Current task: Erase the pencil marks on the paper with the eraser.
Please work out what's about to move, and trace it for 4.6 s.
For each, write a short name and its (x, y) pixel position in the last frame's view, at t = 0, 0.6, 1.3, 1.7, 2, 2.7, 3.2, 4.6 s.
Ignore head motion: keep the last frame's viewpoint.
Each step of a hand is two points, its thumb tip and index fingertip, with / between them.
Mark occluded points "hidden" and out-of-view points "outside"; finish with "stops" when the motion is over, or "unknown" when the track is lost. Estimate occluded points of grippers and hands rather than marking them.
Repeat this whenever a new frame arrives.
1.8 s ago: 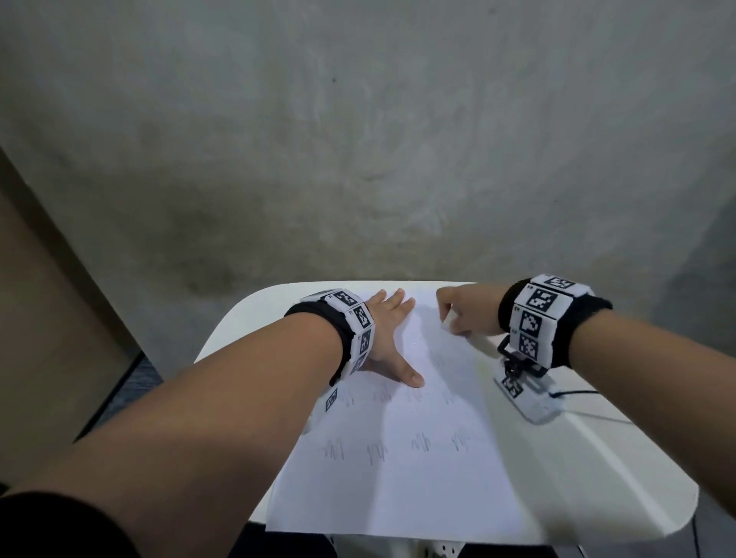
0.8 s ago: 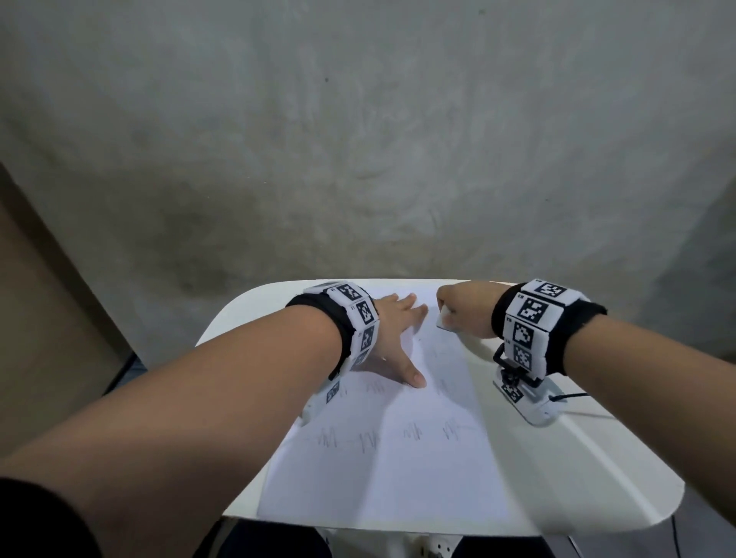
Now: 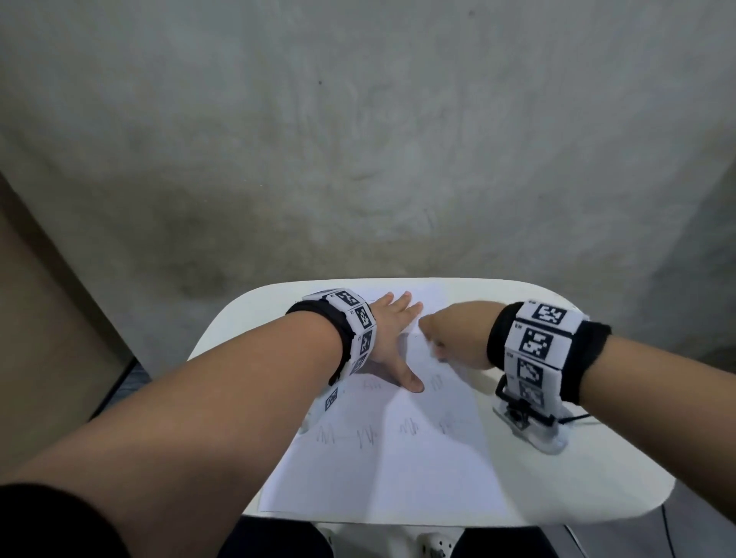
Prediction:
small white eraser: (437, 350) (416, 355) (430, 322) (431, 323) (411, 345) (418, 324) (397, 350) (421, 319)
white paper sheet with pencil marks: (388, 391) (388, 390) (388, 391) (387, 390) (394, 389) (400, 382) (402, 383) (414, 381)
left hand: (416, 390)/(419, 301) (415, 390)/(419, 302) (417, 392)/(417, 302) (398, 393)/(405, 304) (381, 395)/(394, 304) (389, 390)/(397, 301) (392, 389)/(399, 304) (375, 399)/(376, 307)
right hand: (441, 348)/(441, 344) (426, 352)/(421, 340) (433, 327)/(434, 322) (442, 322)/(444, 325) (418, 342)/(419, 338) (420, 330)/(430, 333) (406, 349)/(397, 334) (431, 324)/(433, 320)

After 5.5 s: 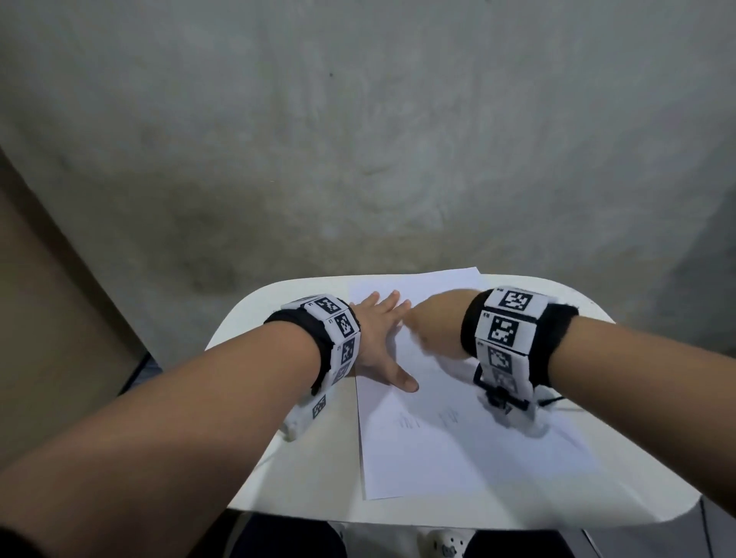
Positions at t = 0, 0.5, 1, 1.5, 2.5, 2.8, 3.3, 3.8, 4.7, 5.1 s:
small white eraser: (433, 314) (432, 313) (428, 321) (403, 335) hidden hidden hidden (383, 333) (369, 332) (355, 343)
white paper sheet with pencil marks: (452, 372) (453, 371) (452, 371) (454, 371) (454, 372) (454, 372) (454, 369) (455, 370) (426, 362) (426, 363)
left hand: (412, 389)/(410, 299) (413, 390)/(407, 300) (395, 396)/(393, 303) (395, 397)/(397, 303) (385, 398)/(388, 302) (383, 402)/(385, 308) (386, 399)/(367, 304) (386, 397)/(368, 304) (354, 401)/(352, 307) (352, 403)/(359, 306)
right hand: (428, 337)/(420, 325) (436, 311)/(448, 311) (428, 324)/(440, 321) (405, 340)/(397, 330) (387, 344)/(382, 332) (384, 343)/(379, 329) (397, 330)/(400, 328) (383, 337)/(386, 326) (366, 335)/(370, 322) (359, 348)/(356, 334)

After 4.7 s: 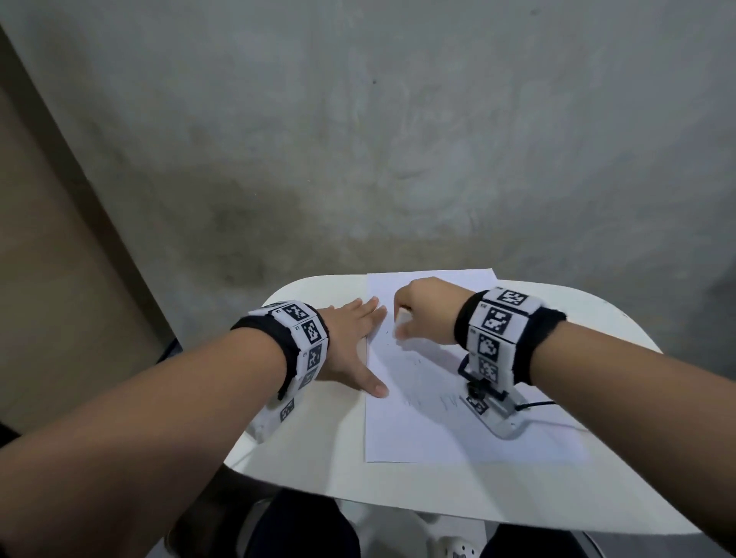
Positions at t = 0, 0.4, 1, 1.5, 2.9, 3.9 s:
small white eraser: (400, 328) (385, 339) (408, 333) (404, 341) hidden (439, 340)
left hand: (382, 393)/(382, 304) (381, 396)/(389, 304) (380, 394)/(382, 305) (379, 394)/(382, 305) (409, 386)/(400, 297) (426, 396)/(422, 303)
right hand: (398, 330)/(401, 319) (390, 343)/(386, 330) (412, 333)/(414, 328) (408, 343)/(409, 336) (436, 324)/(435, 319) (443, 344)/(441, 333)

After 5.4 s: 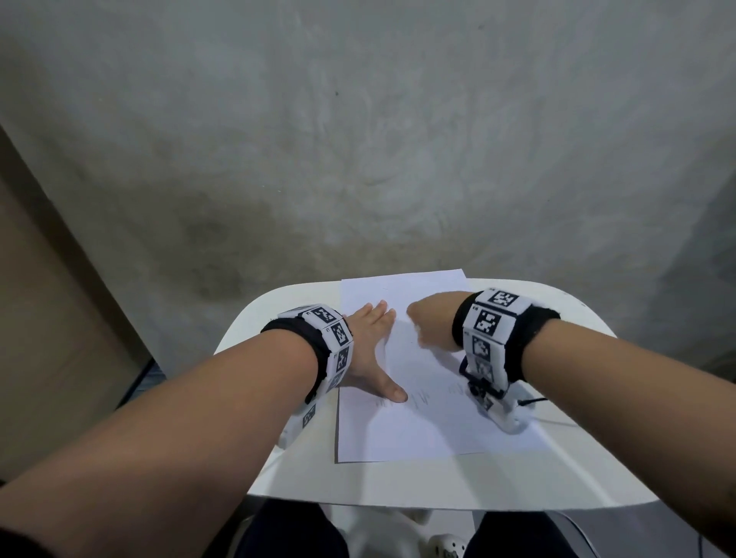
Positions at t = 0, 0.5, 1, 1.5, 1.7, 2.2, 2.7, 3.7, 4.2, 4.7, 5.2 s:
small white eraser: hidden (437, 326) (439, 330) (440, 335) (423, 347) (420, 362) (436, 353) (470, 333) (478, 313) (461, 348) (467, 350)
white paper sheet with pencil marks: (423, 361) (418, 366) (420, 367) (417, 368) (416, 368) (416, 368) (416, 368) (415, 368) (416, 375) (408, 373) (406, 372)
left hand: (400, 398)/(392, 307) (413, 401)/(402, 307) (420, 403)/(411, 306) (415, 406)/(410, 309) (417, 402)/(416, 310) (413, 405)/(411, 308) (413, 406)/(410, 310) (414, 404)/(410, 308) (412, 406)/(410, 311) (459, 411)/(460, 316) (457, 411)/(457, 311)
right hand: (420, 336)/(423, 330) (444, 325)/(447, 326) (437, 337)/(436, 327) (442, 343)/(437, 332) (429, 352)/(421, 340) (430, 362)/(422, 349) (445, 353)/(438, 346) (473, 339)/(471, 336) (470, 313)/(473, 317) (464, 351)/(451, 342) (465, 350)/(461, 344)

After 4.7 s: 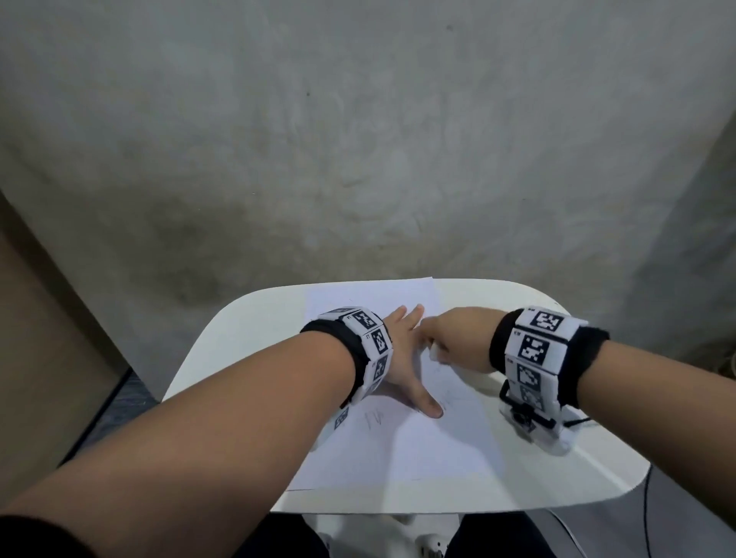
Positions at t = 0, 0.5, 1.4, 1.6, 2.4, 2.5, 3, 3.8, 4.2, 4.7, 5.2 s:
small white eraser: (435, 350) (440, 351) (446, 339) (454, 366) (448, 362) (456, 380) (456, 375) (467, 388) (460, 393) (462, 381) (463, 391)
right hand: (437, 353)/(426, 344) (438, 352)/(435, 345) (451, 335)/(448, 337) (458, 362)/(453, 362) (452, 360)/(457, 363) (459, 373)/(468, 381) (455, 372)/(466, 376) (475, 384)/(470, 387) (476, 403)/(464, 392) (477, 384)/(463, 381) (465, 385)/(463, 390)

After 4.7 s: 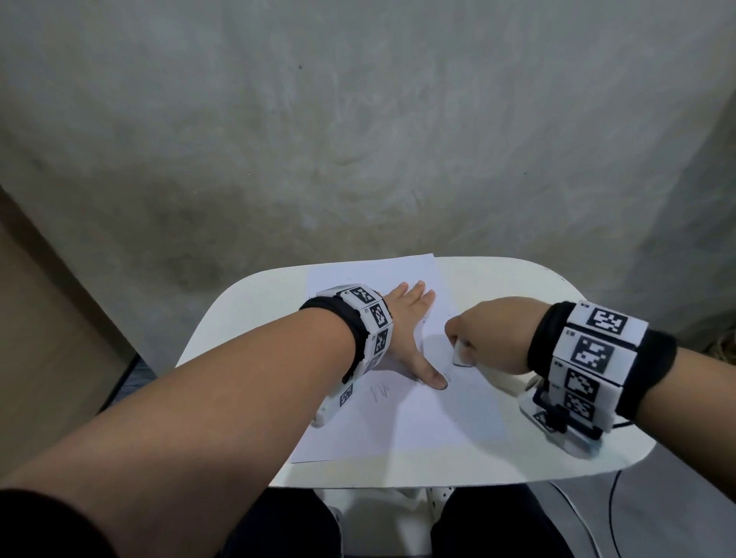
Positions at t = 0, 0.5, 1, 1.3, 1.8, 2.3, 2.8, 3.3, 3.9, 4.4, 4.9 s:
small white eraser: (461, 354) (463, 363) (455, 351) (459, 341) (435, 391) (445, 348) (437, 358) (429, 388) (417, 385) (422, 362) (427, 342)
left hand: (438, 386)/(431, 289) (438, 387)/(431, 289) (435, 388)/(432, 289) (423, 413)/(435, 308) (422, 417)/(436, 308) (410, 422)/(430, 311) (394, 423)/(414, 312) (398, 420)/(416, 309) (399, 418)/(418, 309) stops
right hand: (476, 357)/(462, 355) (465, 357)/(463, 362) (453, 347)/(452, 350) (463, 338)/(467, 342) (442, 386)/(427, 379) (453, 341)/(446, 343) (440, 363)/(441, 359) (429, 379)/(424, 377) (416, 373)/(409, 359) (427, 348)/(418, 328) (427, 356)/(417, 337)

